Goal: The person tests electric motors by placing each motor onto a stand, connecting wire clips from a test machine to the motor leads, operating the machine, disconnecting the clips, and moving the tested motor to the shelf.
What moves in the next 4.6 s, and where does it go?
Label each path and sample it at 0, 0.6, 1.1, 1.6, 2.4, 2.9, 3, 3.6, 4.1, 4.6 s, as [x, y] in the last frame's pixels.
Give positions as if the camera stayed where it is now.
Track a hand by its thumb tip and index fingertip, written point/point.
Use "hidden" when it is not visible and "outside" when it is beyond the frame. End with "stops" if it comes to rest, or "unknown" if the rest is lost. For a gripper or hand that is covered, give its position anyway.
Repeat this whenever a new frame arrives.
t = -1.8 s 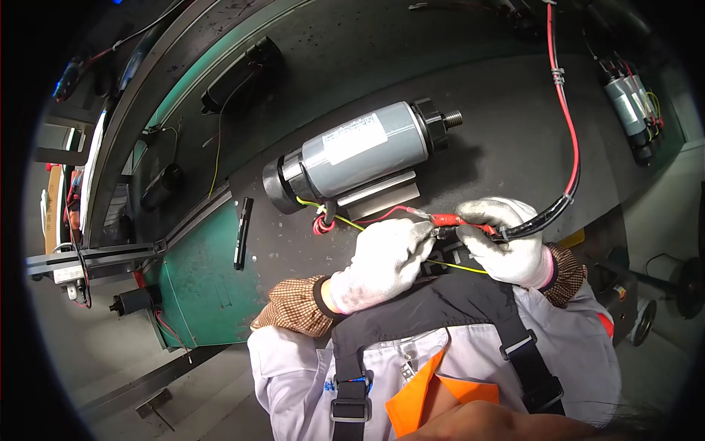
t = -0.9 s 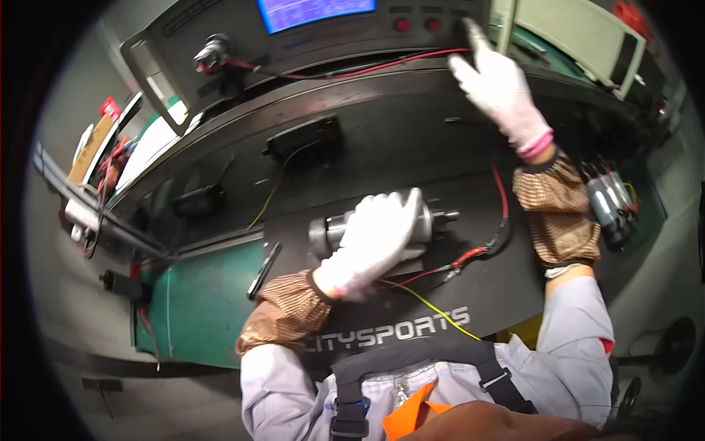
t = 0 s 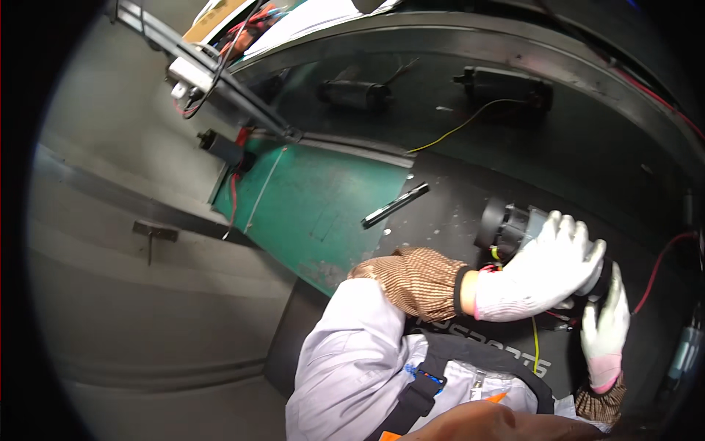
grey cylindrical motor: [545, 243] [541, 242] [540, 241] [544, 242] [571, 258] [542, 247] stops
black marker pen: [395, 205] [395, 205] [395, 205] [390, 196] [469, 221] [466, 236] [483, 264] [390, 186] [391, 184] [359, 188]
red and black test clips with cable: [571, 323] [571, 323] [571, 323] [571, 323] [571, 323] [571, 323] [571, 323] [571, 323] [571, 323] [559, 343]
left hand: [575, 270]/[589, 237] [559, 292]/[589, 236] [554, 309]/[592, 256] [385, 210]/[378, 195] [456, 232]/[466, 208] [448, 250]/[471, 220] [453, 267]/[483, 241] [383, 195]/[387, 175] [387, 194]/[386, 168] [471, 330]/[490, 319]

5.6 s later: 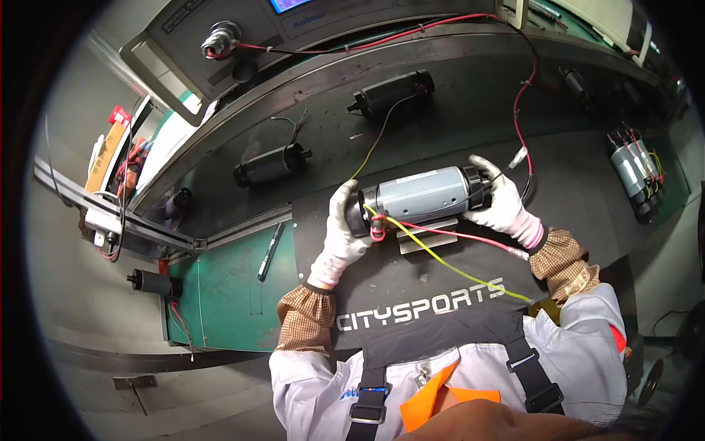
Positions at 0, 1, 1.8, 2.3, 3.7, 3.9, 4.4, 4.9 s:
grey cylindrical motor: [419, 196] [508, 147] [515, 110] [518, 86] stops
grey cylindrical motor: [393, 94] [393, 94] [446, 135] [489, 177] [418, 199] [419, 199] [405, 202] [405, 202]
red and black test clips with cable: hidden [525, 207] [525, 207] [525, 207] [525, 207] [525, 207] [517, 269] [492, 240]
left hand: [380, 232]/[341, 182] [415, 243]/[414, 206] [371, 228]/[366, 204] [385, 254]/[391, 232] [371, 234]/[366, 195] [402, 234]/[395, 224] [472, 254]/[477, 248] [458, 259]/[461, 256]
right hand: [467, 218]/[474, 156] [509, 129]/[498, 142] [423, 113]/[425, 95] [495, 180]/[518, 177] [478, 187]/[474, 173] [513, 160]/[531, 132] [532, 243]/[513, 260] [492, 244]/[486, 235]

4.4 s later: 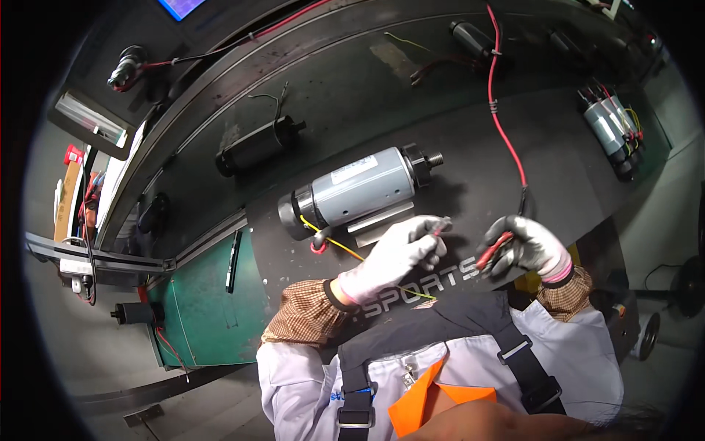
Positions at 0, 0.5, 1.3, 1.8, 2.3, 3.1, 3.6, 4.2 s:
grey cylindrical motor: [356, 189] [356, 189] [356, 189] [356, 189] [356, 189] [370, 184] [363, 188] [364, 189]
red and black test clips with cable: [493, 251] [459, 225] [464, 217] [450, 237] [447, 246] [452, 208] stops
left hand: [440, 238]/[446, 228] [425, 245]/[429, 239] [423, 262]/[430, 251] [419, 262]/[427, 263] [424, 258]/[429, 265] [399, 205]/[378, 139] [381, 200]/[380, 155] [395, 217]/[383, 156]
right hand: [509, 216]/[489, 236] [461, 224]/[454, 214] [467, 219]/[460, 203] [455, 244]/[449, 218] [450, 254]/[443, 233] [416, 4]/outside [448, 188]/[436, 146] [448, 187]/[437, 145]

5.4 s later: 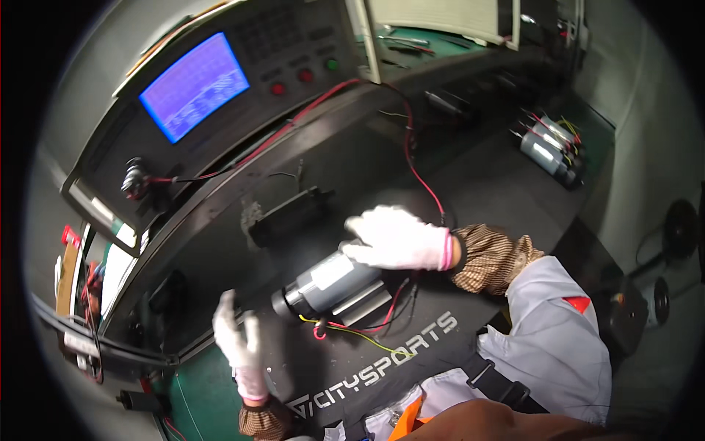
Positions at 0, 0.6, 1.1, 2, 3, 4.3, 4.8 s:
grey cylindrical motor: [334, 280] [356, 276] [421, 274] [421, 274] [381, 267] [362, 262] [362, 262]
black marker pen: hidden [222, 331] [259, 331] [325, 352] [305, 299] [350, 329] [261, 325]
left hand: [245, 314]/[228, 294] [226, 336]/[214, 335] [257, 343]/[241, 327] [329, 341]/[314, 329] [308, 309]/[303, 292] [358, 339]/[332, 301] [268, 331]/[249, 316]
right hand: [354, 256]/[359, 230] [342, 252]/[351, 241] [317, 323]/[309, 296] [342, 349]/[333, 325] [401, 225]/[389, 208] [361, 332]/[338, 315] [420, 235]/[417, 238]

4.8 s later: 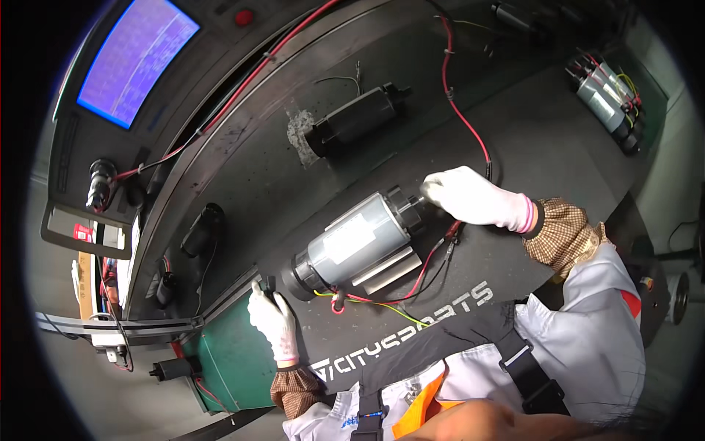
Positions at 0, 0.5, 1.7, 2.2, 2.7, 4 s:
grey cylindrical motor: [352, 240] [352, 240] [327, 256] [404, 262] [465, 67] [400, 80]
grey cylindrical motor: [355, 119] [355, 119] [355, 119] [355, 119] [355, 119] [337, 238]
black marker pen: [268, 289] [281, 323] stops
red and black test clips with cable: [453, 235] [449, 289] [442, 244] hidden hidden hidden
left hand: [274, 296]/[253, 282] [391, 334]/[389, 313] [314, 282]/[292, 245] [422, 301]/[431, 245] [335, 168]/[317, 140] [310, 271]/[278, 257]
right hand: [430, 198]/[427, 199] [448, 280]/[464, 258] [408, 223]/[399, 179] [456, 228]/[435, 231] [445, 54]/[454, 51] [399, 246]/[366, 164]

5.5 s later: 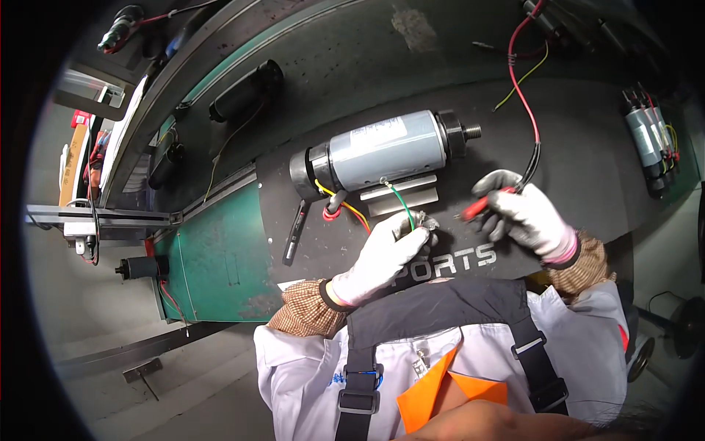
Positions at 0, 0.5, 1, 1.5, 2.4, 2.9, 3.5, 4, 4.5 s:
grey cylindrical motor: [380, 151] [380, 151] [380, 151] [380, 151] [380, 151] [395, 145] [389, 145] [384, 139] [370, 127]
red and black test clips with cable: [485, 207] [453, 223] [442, 231] [454, 229] [491, 202] [491, 211] stops
left hand: [426, 228]/[435, 227] [422, 235]/[430, 230] [419, 237]/[426, 234] [409, 239]/[419, 222] [409, 230]/[426, 165] [417, 177]/[411, 101] [410, 168]/[402, 103] [407, 156]/[392, 96] [394, 143]/[385, 86]
right hand: [489, 194]/[478, 190] [455, 227]/[453, 206] [444, 240]/[443, 222] [457, 231]/[453, 215] [509, 201]/[506, 199] unknown

